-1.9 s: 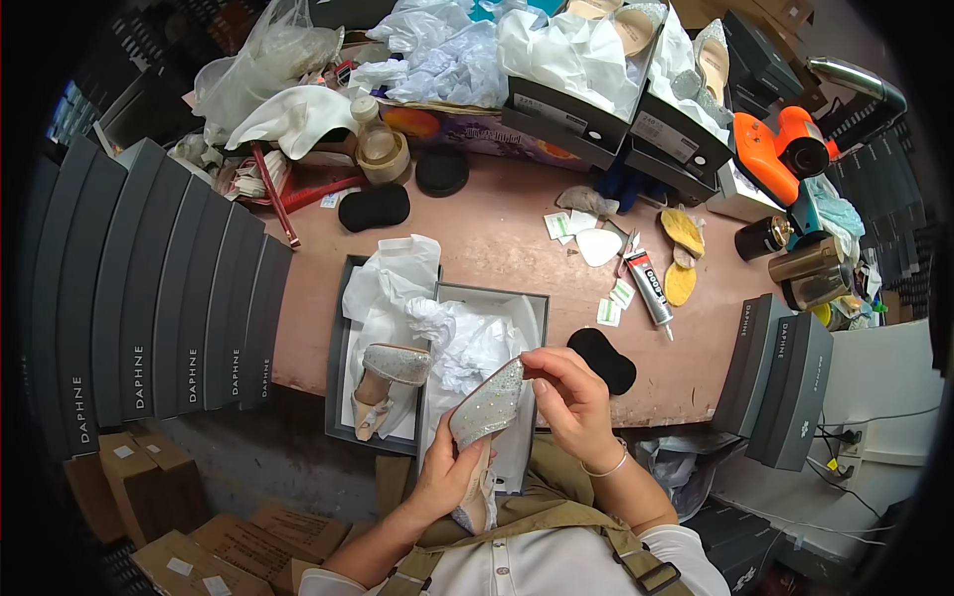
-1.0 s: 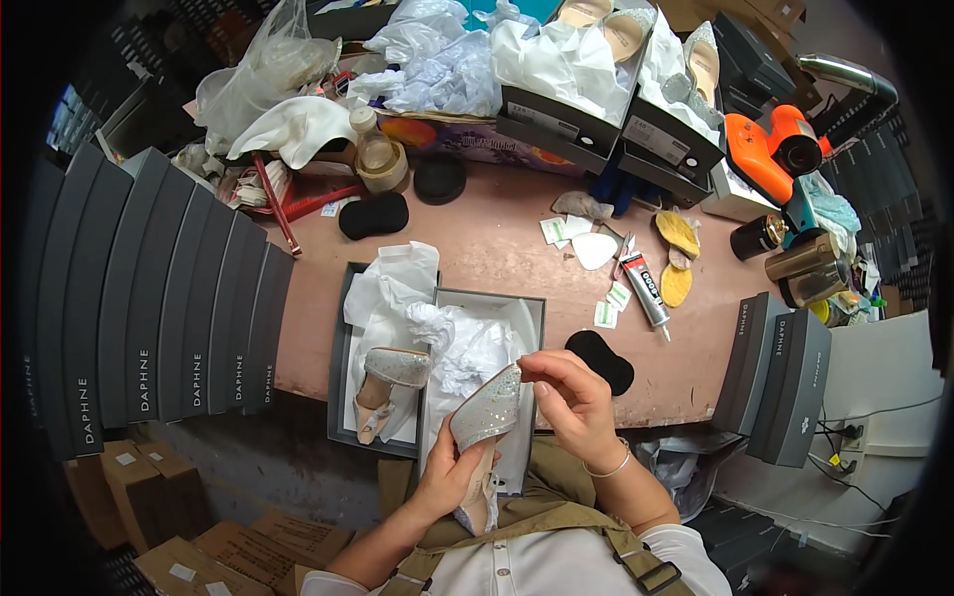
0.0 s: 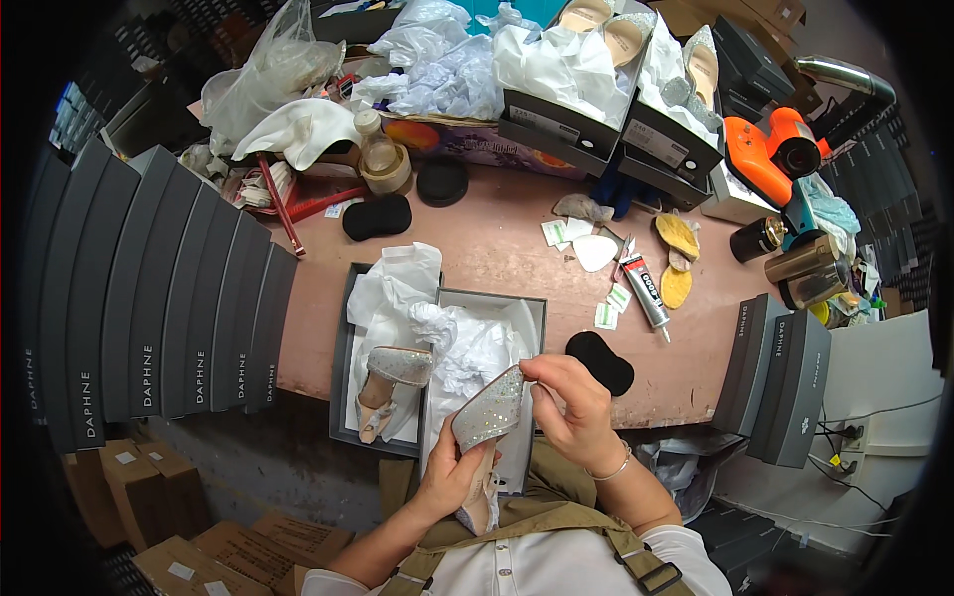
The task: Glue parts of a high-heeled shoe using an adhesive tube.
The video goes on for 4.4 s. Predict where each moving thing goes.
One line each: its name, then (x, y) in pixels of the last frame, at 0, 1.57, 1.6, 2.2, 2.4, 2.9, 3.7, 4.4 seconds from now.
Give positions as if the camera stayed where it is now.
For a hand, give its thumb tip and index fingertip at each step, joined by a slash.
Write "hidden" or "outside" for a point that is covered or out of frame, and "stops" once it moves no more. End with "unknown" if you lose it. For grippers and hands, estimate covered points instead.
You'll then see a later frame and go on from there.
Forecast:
silver rhinestone high-heeled shoe: (481, 437) (497, 469) (498, 466) (499, 424) (500, 417) (505, 410) stops
left hand: (484, 442)/(480, 414) (500, 465)/(516, 431) (500, 464)/(517, 432) (501, 436)/(516, 427) (499, 429)/(511, 420) (505, 422)/(513, 410) (502, 426)/(516, 418) (504, 421)/(513, 411)
right hand: (539, 388)/(530, 362) (533, 439)/(530, 417) (533, 436)/(530, 413) (535, 357)/(536, 342) (606, 258)/(603, 277) (618, 207)/(625, 213) (622, 225)/(627, 229) (539, 245)/(536, 235)

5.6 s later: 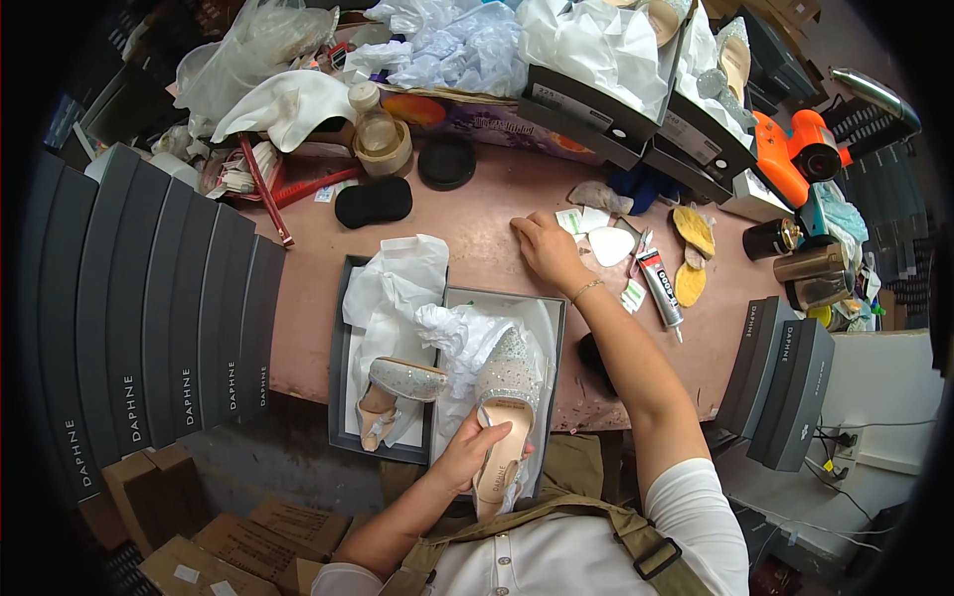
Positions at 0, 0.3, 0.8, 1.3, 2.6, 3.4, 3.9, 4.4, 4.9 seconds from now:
silver rhinestone high-heeled shoe: (505, 411) (510, 410) (504, 427) (504, 427) (511, 443) (511, 444) (511, 445) (517, 446) (522, 454)
left hand: (509, 426)/(517, 409) (511, 428)/(509, 403) (503, 444)/(491, 397) (506, 449)/(494, 402) (512, 466)/(491, 406) (514, 467)/(494, 408) (516, 468)/(496, 411) (518, 471)/(499, 412) (525, 475)/(501, 412)
right hand: (525, 236)/(518, 226) (567, 245)/(556, 231) (607, 343)/(592, 322) (622, 347)/(588, 330) (562, 410)/(555, 381) (557, 409)/(552, 383) (564, 409)/(555, 385) (577, 399)/(575, 383) (573, 393)/(572, 380)

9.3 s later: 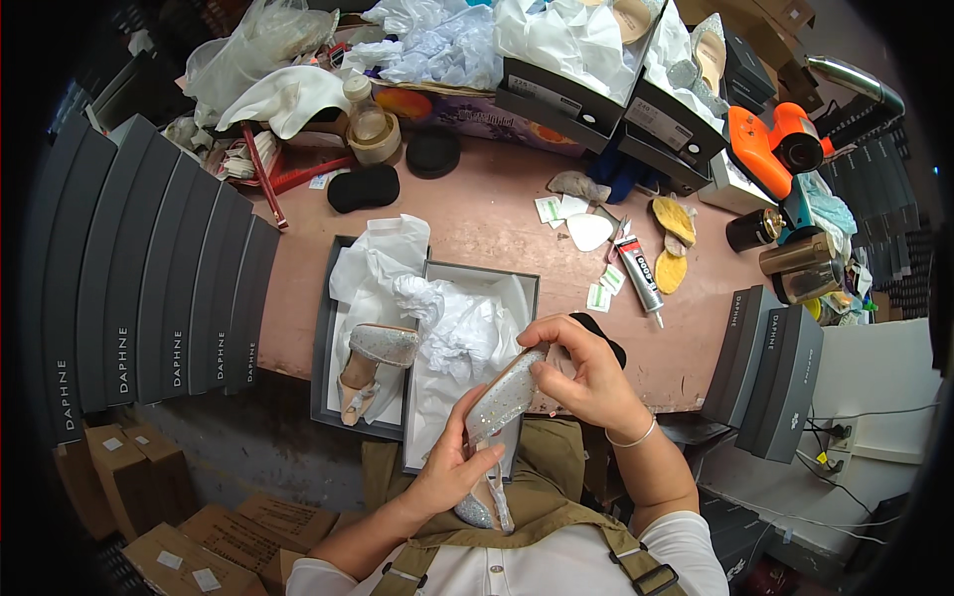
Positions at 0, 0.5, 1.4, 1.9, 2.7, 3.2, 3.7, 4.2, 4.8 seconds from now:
right hand: (541, 371)/(530, 346) (538, 372)/(526, 345) (557, 333)/(556, 335) (542, 354)/(543, 347) (537, 375)/(536, 356) (530, 393)/(531, 375) (530, 392)/(529, 374) (531, 385)/(528, 360) (525, 383)/(523, 352)

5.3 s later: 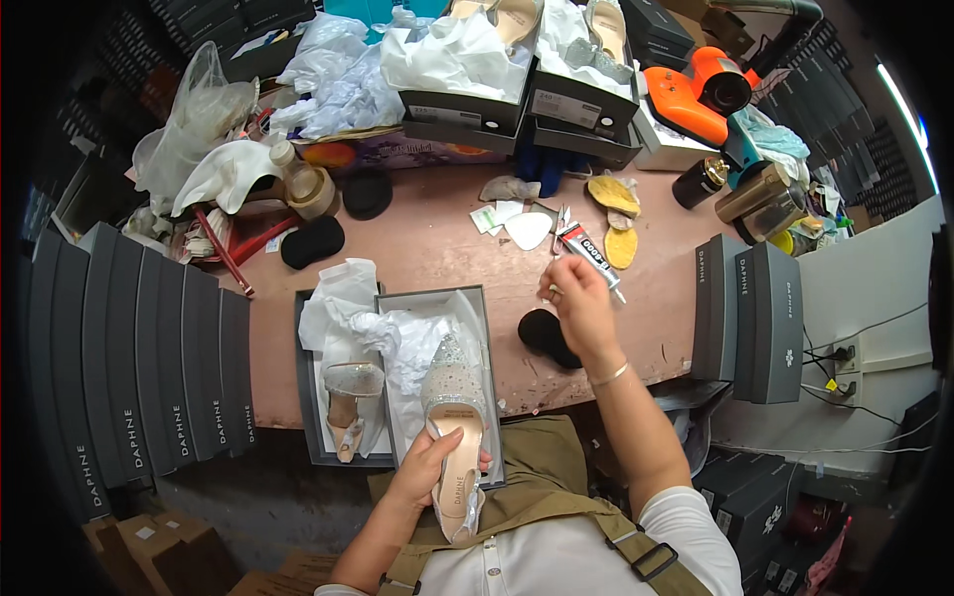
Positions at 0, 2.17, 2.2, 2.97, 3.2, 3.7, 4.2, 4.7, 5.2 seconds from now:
silver rhinestone high-heeled shoe: (455, 425) (457, 403) (457, 403) (453, 400) (454, 400) (450, 411) stops
left hand: (459, 430)/(476, 424) (459, 413)/(472, 405) (459, 413)/(471, 404) (456, 410)/(468, 400) (460, 412)/(466, 398) (458, 418)/(456, 401) (456, 418)/(456, 400) (459, 420)/(469, 406) (460, 421)/(473, 406)
right hand: (559, 264)/(551, 271) (439, 242)/(432, 234) (439, 242)/(431, 233) (460, 228)/(449, 220) (480, 269)/(460, 259) (467, 365)/(450, 336) (460, 371)/(441, 339) (462, 371)/(444, 339) (459, 377)/(440, 346)

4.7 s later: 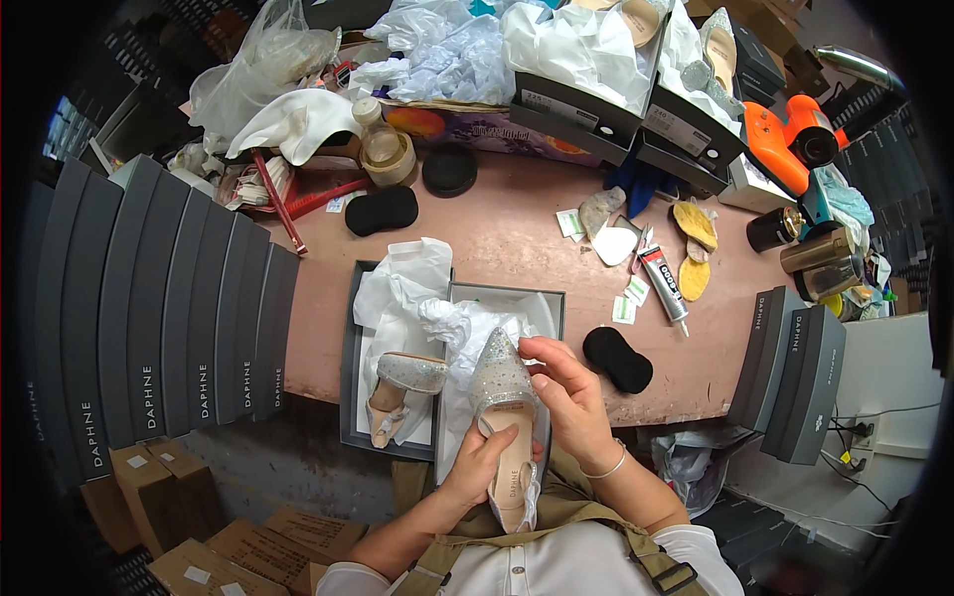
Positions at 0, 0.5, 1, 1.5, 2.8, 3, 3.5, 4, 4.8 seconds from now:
silver rhinestone high-heeled shoe: (505, 417) (504, 418) (505, 419) (506, 421) (508, 425) (506, 425) (505, 426) (508, 426) (515, 438)
left hand: (512, 426)/(523, 413) (514, 428)/(529, 414) (516, 429)/(522, 412) (515, 428)/(516, 405) (518, 430)/(526, 411) (516, 429)/(518, 404) (517, 428)/(525, 409) (517, 436)/(536, 424) (526, 446)/(544, 438)
right hand: (535, 382)/(522, 346) (532, 388)/(517, 353) (528, 388)/(517, 353) (527, 391)/(518, 354) (526, 396)/(519, 358) (519, 400)/(518, 357) (523, 402)/(520, 359) (552, 390)/(546, 365) (544, 382)/(552, 371)

